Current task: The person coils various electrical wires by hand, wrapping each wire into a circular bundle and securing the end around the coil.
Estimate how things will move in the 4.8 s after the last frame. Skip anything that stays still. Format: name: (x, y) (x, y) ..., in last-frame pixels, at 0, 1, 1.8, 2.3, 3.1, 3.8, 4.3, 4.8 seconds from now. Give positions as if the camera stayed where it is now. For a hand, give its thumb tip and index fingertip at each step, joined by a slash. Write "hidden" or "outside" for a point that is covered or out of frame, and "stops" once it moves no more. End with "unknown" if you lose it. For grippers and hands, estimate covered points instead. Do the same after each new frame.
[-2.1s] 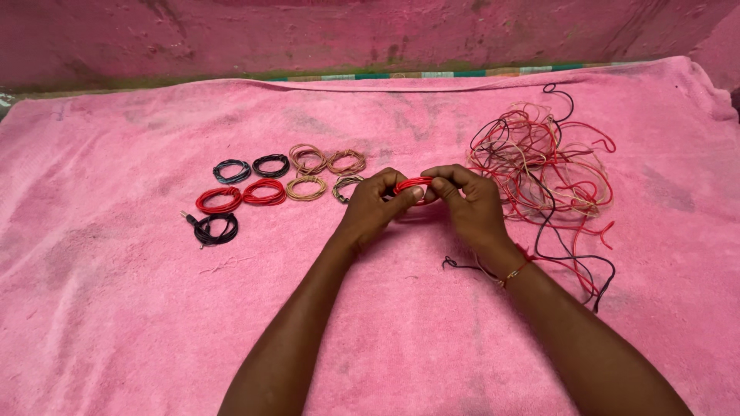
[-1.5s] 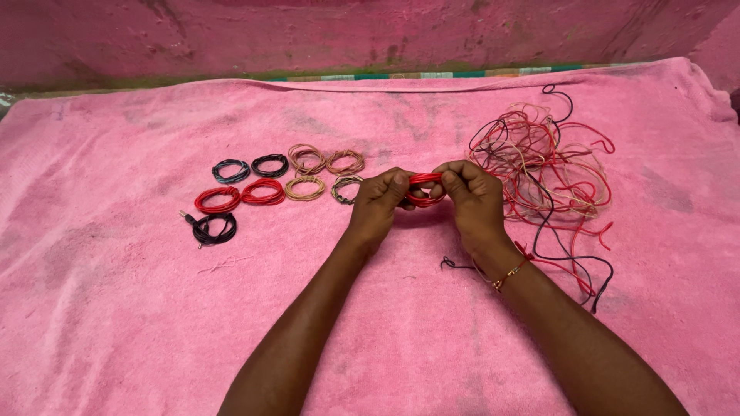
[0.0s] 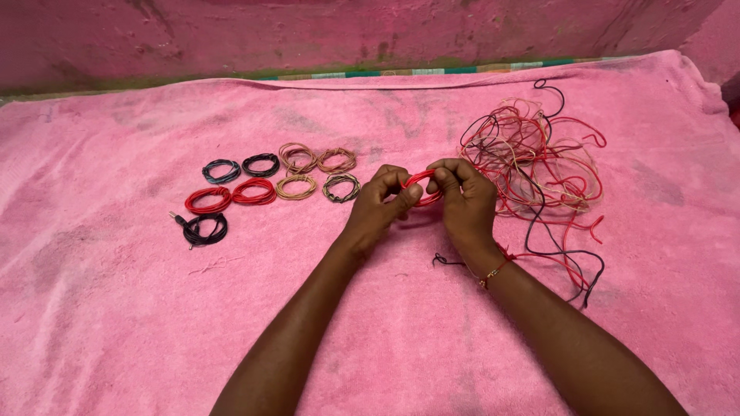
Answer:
red wire coil: (422, 188) (423, 188) (421, 186) (419, 185) (364, 203) (338, 216) (338, 213) (342, 211)
left hand: (411, 179)/(413, 187) (409, 179)/(414, 177) (392, 166)/(415, 179) (407, 184)/(400, 174) (346, 195)/(344, 188) (310, 228)/(311, 214) (310, 226)/(313, 213) (308, 222)/(310, 208)
right hand: (439, 169)/(431, 172) (438, 168)/(429, 169) (436, 168)/(427, 166) (434, 169)/(425, 168) (376, 221)/(371, 183) (347, 228)/(344, 208) (346, 223)/(346, 204) (362, 215)/(364, 198)

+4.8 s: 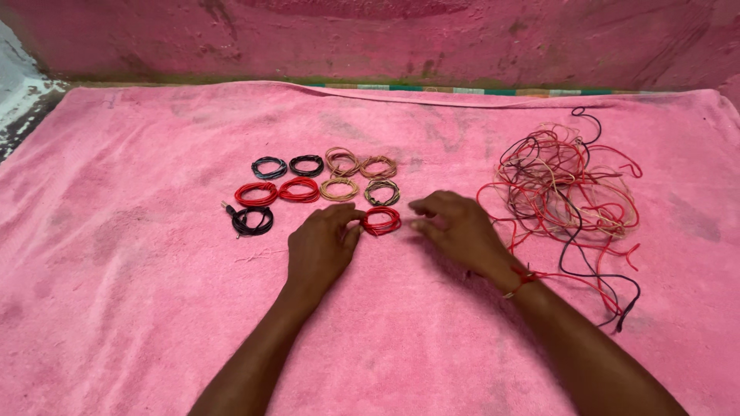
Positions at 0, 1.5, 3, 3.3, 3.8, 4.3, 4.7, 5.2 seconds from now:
beige wire: (553, 183) (565, 182) (559, 181) (498, 137) (391, 81) (432, 72) (371, 62) (377, 63)
tangle of red and black wires: (560, 198) (580, 213) (582, 210) (576, 202) (565, 201) (585, 192) (581, 201) (586, 202)
left hand: (360, 226)/(362, 212) (552, 179)/(554, 175) (566, 154)/(566, 161) (548, 123)/(562, 129) (449, 59)/(461, 83) (493, 52)/(525, 46) (353, 36)/(384, 41) (389, 25)/(417, 31)
right hand: (411, 225)/(414, 208) (585, 183)/(580, 162) (597, 133)/(606, 97) (592, 133)/(566, 117) (598, 139)/(592, 132) (500, 205)/(489, 170) (530, 198)/(524, 187) (537, 194)/(529, 177)

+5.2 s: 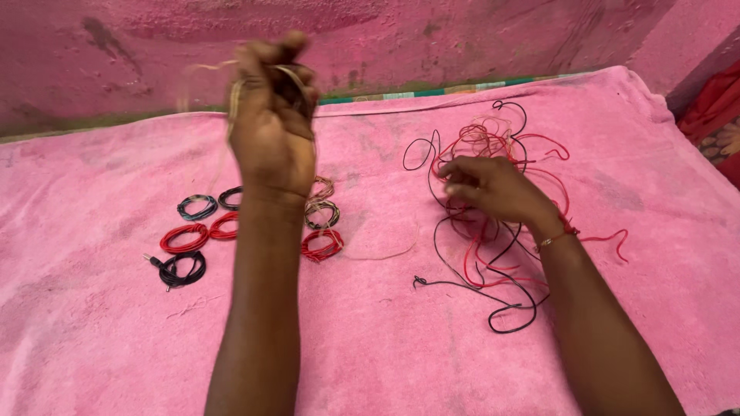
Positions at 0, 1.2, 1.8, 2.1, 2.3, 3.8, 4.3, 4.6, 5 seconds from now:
beige wire: (249, 92) (334, 208) (333, 208) (345, 200) (432, 155) (391, 202) (376, 218) (372, 217) (367, 220)
left hand: (235, 55)/(271, 57) (346, 176)/(372, 188) (361, 211)/(369, 196) (342, 231)/(354, 197) (302, 233)/(312, 226) (335, 231)/(337, 230) (353, 200)/(361, 185) (368, 225)/(378, 215) (366, 241)/(364, 241)
right hand: (452, 194)/(443, 177) (443, 151)/(445, 146) (377, 224)/(368, 223) (408, 174)/(401, 176) (454, 137)/(446, 130) (437, 157)/(427, 158) (403, 189)/(391, 191) (389, 199)/(381, 195) (401, 201)/(393, 196)

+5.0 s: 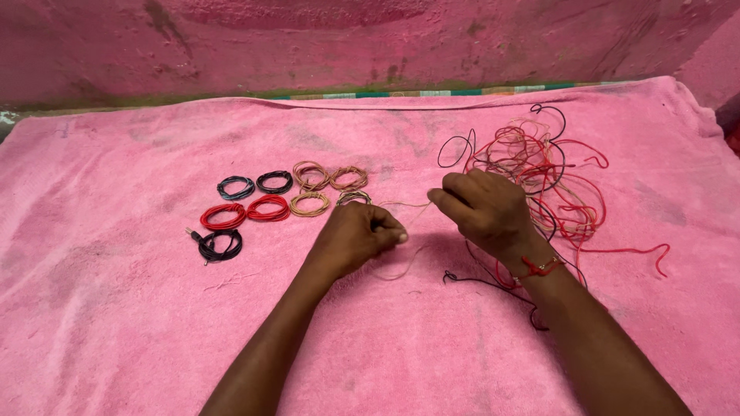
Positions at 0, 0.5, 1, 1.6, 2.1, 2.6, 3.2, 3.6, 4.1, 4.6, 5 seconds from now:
beige wire: (407, 215) (408, 218) (402, 208) (381, 207) (387, 213) (404, 217) (419, 215) (407, 212) (373, 197) (397, 209) (414, 214)
left hand: (403, 236)/(400, 236) (406, 226)/(414, 227) (401, 201)/(413, 199) (368, 180)/(380, 171) (384, 193)/(392, 189) (400, 217)/(411, 208) (413, 224)/(429, 218) (404, 205)/(419, 193) (361, 175)/(370, 159) (394, 205)/(404, 192) (408, 220)/(423, 209)
right hand: (444, 198)/(437, 193) (440, 190)/(441, 187) (425, 202)/(422, 199) (403, 246)/(389, 220) (400, 240)/(403, 232) (416, 214)/(419, 210) (432, 186)/(435, 180) (424, 212)/(404, 202) (393, 248)/(381, 243) (418, 209)/(416, 216) (429, 191)/(431, 196)

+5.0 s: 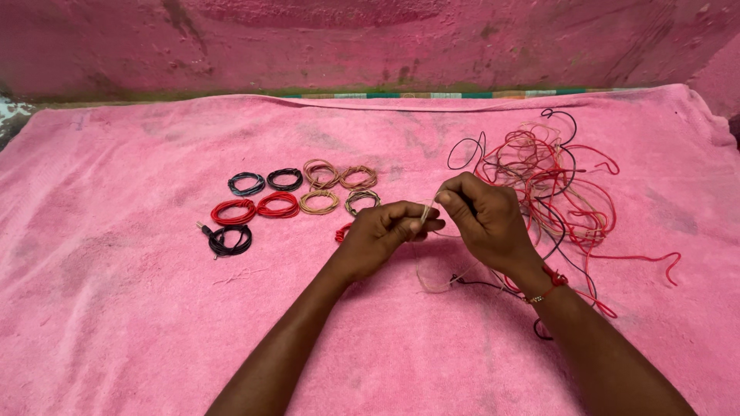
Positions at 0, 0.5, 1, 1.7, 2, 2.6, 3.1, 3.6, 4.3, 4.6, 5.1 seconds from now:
beige wire: (425, 216) (429, 218) (381, 182) (416, 210) (431, 226) (433, 232) (411, 199) (378, 181) (434, 220) (440, 223) (411, 202)
left hand: (419, 222)/(434, 211) (425, 221)/(442, 209) (376, 174)/(383, 154) (411, 215)/(421, 202) (425, 234)/(442, 225) (426, 240)/(442, 232) (412, 202)/(423, 183) (377, 179)/(382, 156) (430, 233)/(446, 215) (435, 235)/(453, 220) (412, 206)/(424, 186)
right hand: (441, 194)/(444, 199) (435, 197)/(432, 205) (402, 243)/(395, 230) (442, 197)/(435, 208) (454, 181)/(449, 193) (456, 181)/(460, 187) (426, 215)/(409, 207) (401, 240)/(401, 239) (447, 190)/(451, 197) (452, 185)/(454, 188) (420, 225)/(421, 236)

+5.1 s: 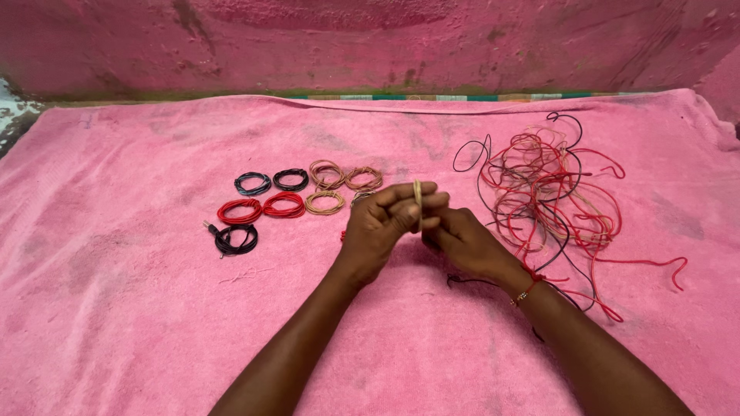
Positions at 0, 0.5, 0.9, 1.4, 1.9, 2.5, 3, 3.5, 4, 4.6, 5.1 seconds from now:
beige wire: (417, 201) (390, 178) (395, 187) (431, 214) (441, 218) (404, 185) (393, 183) (433, 215) (449, 230) (416, 187) (396, 183)
left hand: (419, 205)/(431, 185) (389, 178)/(397, 157) (396, 192)/(405, 169) (428, 232)/(443, 209) (436, 234)/(452, 215) (406, 194)/(411, 166) (393, 193)/(400, 164) (429, 225)/(445, 207) (439, 246)/(463, 225) (418, 204)/(423, 167) (398, 194)/(403, 160)
right hand: (425, 224)/(426, 235) (408, 242)/(402, 233) (418, 235)/(423, 233) (437, 204)/(442, 203) (461, 192)/(448, 186) (413, 230)/(404, 231) (418, 238)/(421, 244) (462, 188)/(462, 195) (459, 184)/(462, 188) (416, 228)/(403, 216) (414, 239)/(414, 244)

